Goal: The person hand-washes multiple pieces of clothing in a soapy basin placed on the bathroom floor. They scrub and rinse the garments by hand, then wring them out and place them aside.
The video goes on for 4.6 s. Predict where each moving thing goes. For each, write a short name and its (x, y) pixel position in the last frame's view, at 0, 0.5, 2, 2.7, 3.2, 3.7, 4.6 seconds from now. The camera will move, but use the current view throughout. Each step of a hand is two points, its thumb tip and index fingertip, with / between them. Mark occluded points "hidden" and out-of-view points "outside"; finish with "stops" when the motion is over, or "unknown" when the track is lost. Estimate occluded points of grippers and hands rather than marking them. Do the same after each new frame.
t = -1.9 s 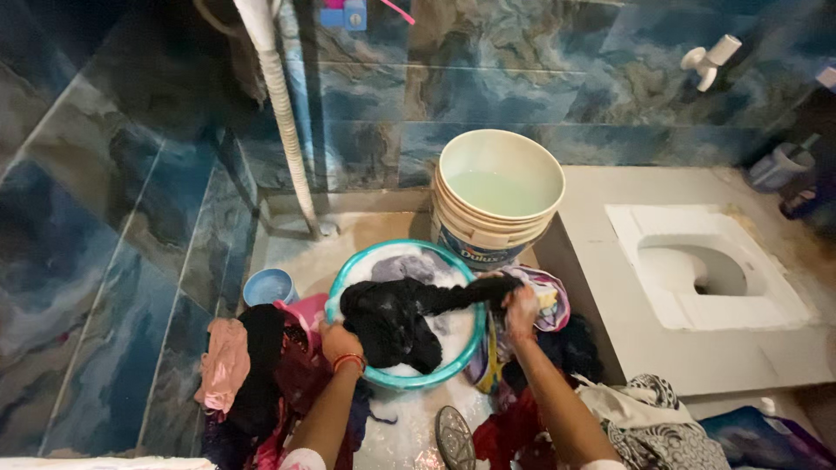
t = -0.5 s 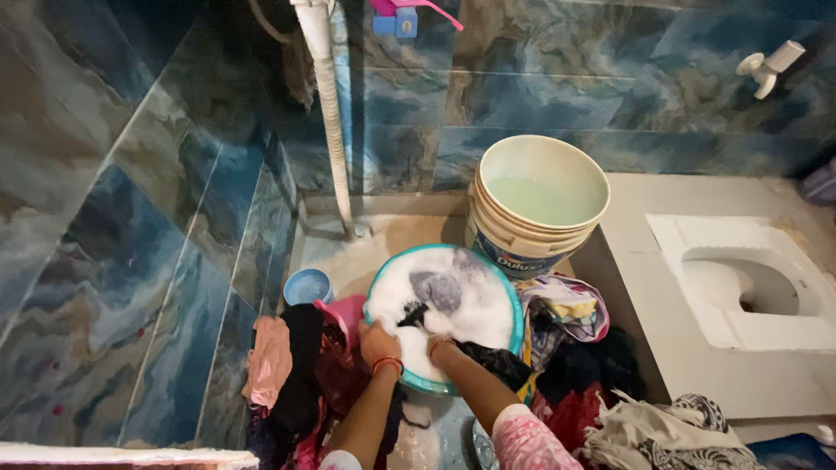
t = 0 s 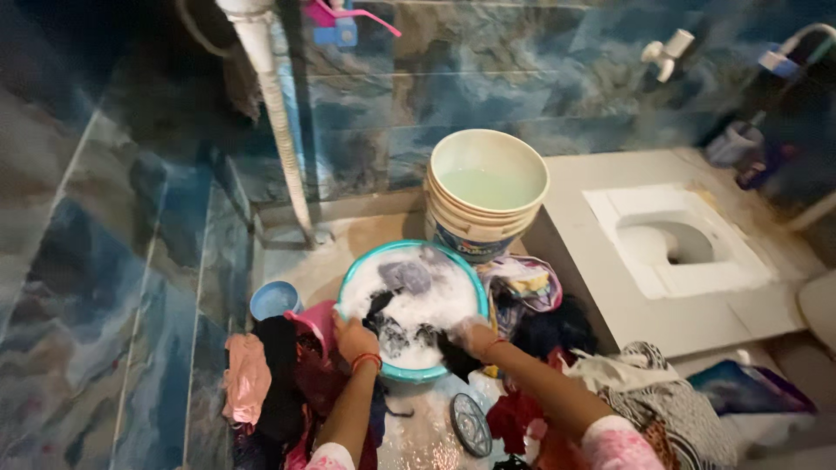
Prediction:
black garment: (434, 343) (385, 315) (383, 308) hidden hidden hidden hidden
navy blue garment: (539, 334) (539, 334) (587, 275) (417, 303) (424, 301) (401, 314) (438, 320)
left hand: (360, 328)/(356, 318) (363, 330)/(354, 321) (366, 338)/(351, 323) (362, 332)/(347, 314) (362, 334)/(348, 318) (347, 316)/(337, 313) (361, 342)/(349, 324)
right hand: (451, 337)/(450, 332) (397, 357)/(390, 331) (627, 190)/(610, 183) (495, 312)/(496, 299) (510, 270)/(515, 262) (448, 300)/(432, 267) (398, 359)/(394, 322)

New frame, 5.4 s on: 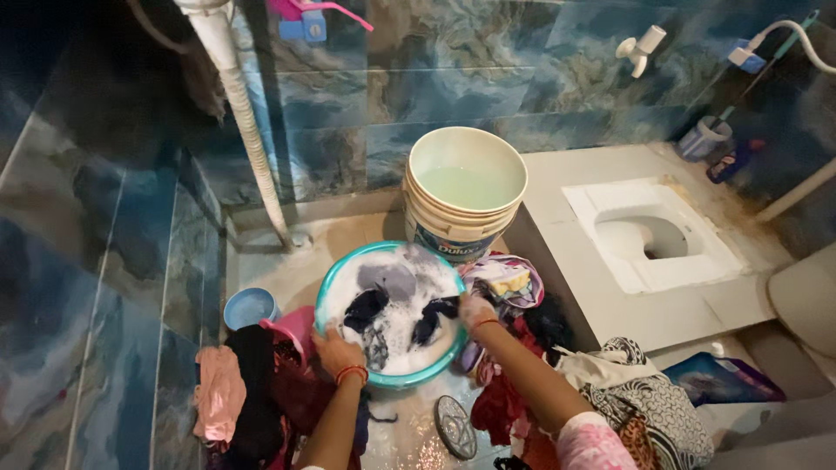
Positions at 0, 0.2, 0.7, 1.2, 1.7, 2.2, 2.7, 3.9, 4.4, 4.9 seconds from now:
navy blue garment: (379, 309) (369, 309) (393, 320) (374, 309) (382, 326) (390, 344) (390, 344) hidden hidden hidden
pink and white garment: (486, 367) (486, 367) (486, 367) (486, 367) (486, 367) (524, 345) (595, 200) (406, 289) (384, 330) (380, 325)
right hand: (451, 305)/(458, 293) (411, 329)/(407, 296) (403, 356)/(392, 327) (376, 349)/(366, 330) (401, 343)/(391, 338) (495, 344)/(497, 342) (525, 197)/(522, 189) (428, 246)/(422, 231) (392, 356)/(389, 328) (396, 368)/(392, 349)

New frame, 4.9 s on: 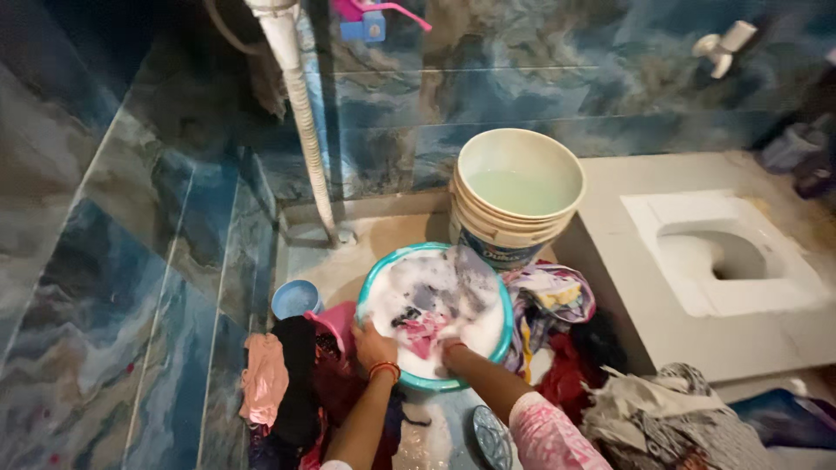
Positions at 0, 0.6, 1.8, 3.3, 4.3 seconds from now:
red garment: (566, 379) (566, 379) (585, 304) (420, 315) (467, 331)
left hand: (383, 337)/(368, 317) (377, 338)/(364, 318) (368, 337)/(359, 313) (386, 339)/(389, 328) (379, 345)/(386, 334)
right hand: (433, 374)/(430, 354) (418, 354)/(416, 341) (615, 261)/(603, 265) (427, 340)/(436, 321) (490, 351)/(487, 345)

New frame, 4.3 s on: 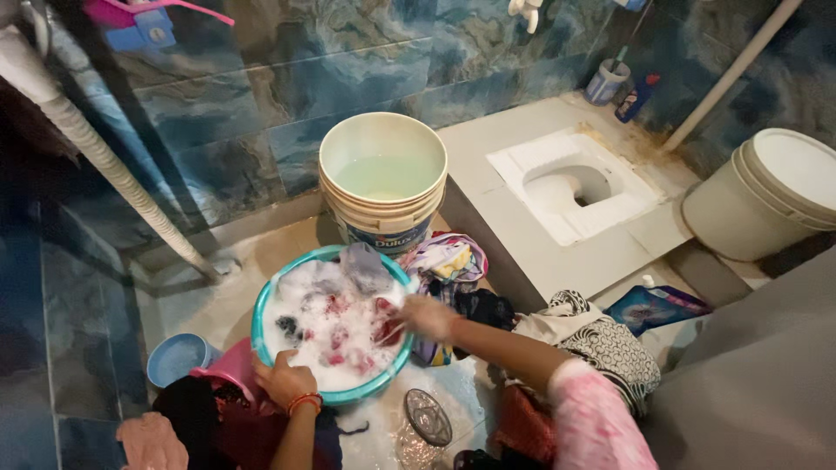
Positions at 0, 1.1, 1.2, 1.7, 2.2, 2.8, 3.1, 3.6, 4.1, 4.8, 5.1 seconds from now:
black garment: (479, 311) (469, 279) (461, 280) (349, 334) (357, 332) (345, 342) (384, 325) (386, 321) (387, 328) (361, 316) (361, 318)
right hand: (404, 336)/(400, 331) (472, 246)/(468, 230) (461, 222)/(456, 209) (376, 307)/(355, 278) (369, 357)/(345, 308) (351, 353)/(332, 303) (347, 346)/(330, 328) (355, 360)/(334, 349) (416, 310)/(405, 298) (373, 362)/(378, 324) (375, 357)/(375, 321)

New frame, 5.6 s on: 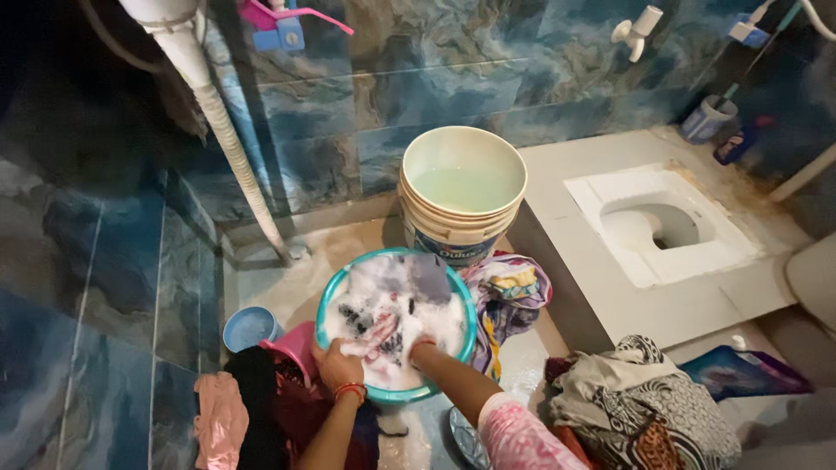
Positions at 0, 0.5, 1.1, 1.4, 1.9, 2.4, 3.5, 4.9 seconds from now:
black garment: (398, 337) (428, 356) (428, 356) (428, 356) (428, 356) hidden hidden hidden
multicolored patterned cloth: (506, 291) (506, 291) (513, 290) (510, 268) (485, 308) (520, 334) stops
blue plaid cloth: hidden hidden (502, 326) (511, 309) (510, 285) (421, 356) (400, 340) (378, 322)
left hand: (348, 356)/(347, 341) (344, 355)/(341, 340) (339, 357)/(340, 341) (340, 357)/(341, 342) (342, 353)/(341, 339) (341, 353)/(330, 336) (326, 349)/(322, 335) (344, 354)/(338, 338)
right hand: (402, 358)/(402, 323) (440, 335)/(438, 312) (507, 310)/(507, 308) (545, 272)/(542, 267) (534, 232)/(531, 208) (485, 355)/(490, 344) (471, 397)/(473, 358) (400, 362)/(383, 329)

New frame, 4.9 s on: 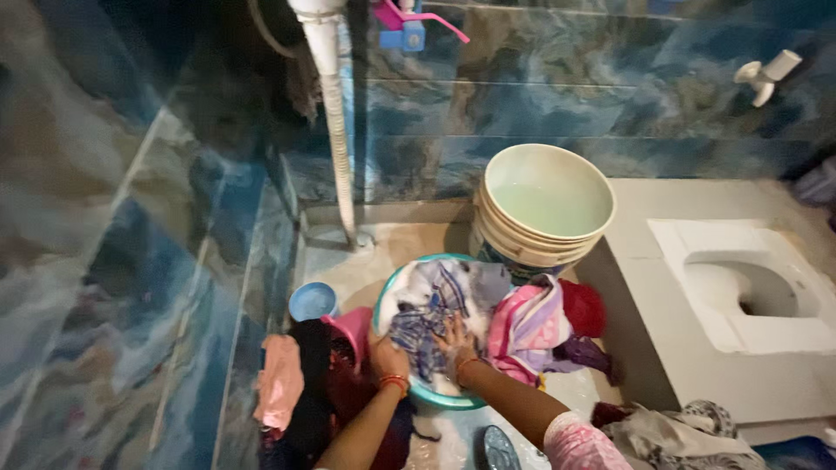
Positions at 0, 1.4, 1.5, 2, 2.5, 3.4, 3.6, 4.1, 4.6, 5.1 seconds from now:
blue plaid cloth: (428, 322) (440, 340) (433, 335) (435, 330) (499, 332) (499, 332) (499, 332) (499, 332) (499, 332) (476, 365)
pink plastic mug: (350, 330) (342, 335) (342, 328) (343, 318) (329, 318) (558, 187) (536, 217) (520, 220) (536, 203) (421, 376)
left hand: (394, 346)/(390, 329) (346, 346)/(336, 349) (351, 350)/(340, 351) (347, 342)/(338, 337) (313, 330)/(308, 325) (532, 181)/(530, 173) (514, 203)/(511, 198) (526, 206)/(522, 203) (527, 188)/(537, 187) (435, 343)/(445, 341)
right hand: (445, 366)/(432, 330) (492, 337)/(498, 310) (472, 338)/(482, 305) (459, 405)/(446, 361) (486, 412)/(482, 406) (487, 421)/(488, 416) (496, 420)/(496, 414) (494, 420)/(492, 412) (476, 405)/(472, 390) (433, 329)/(435, 325)

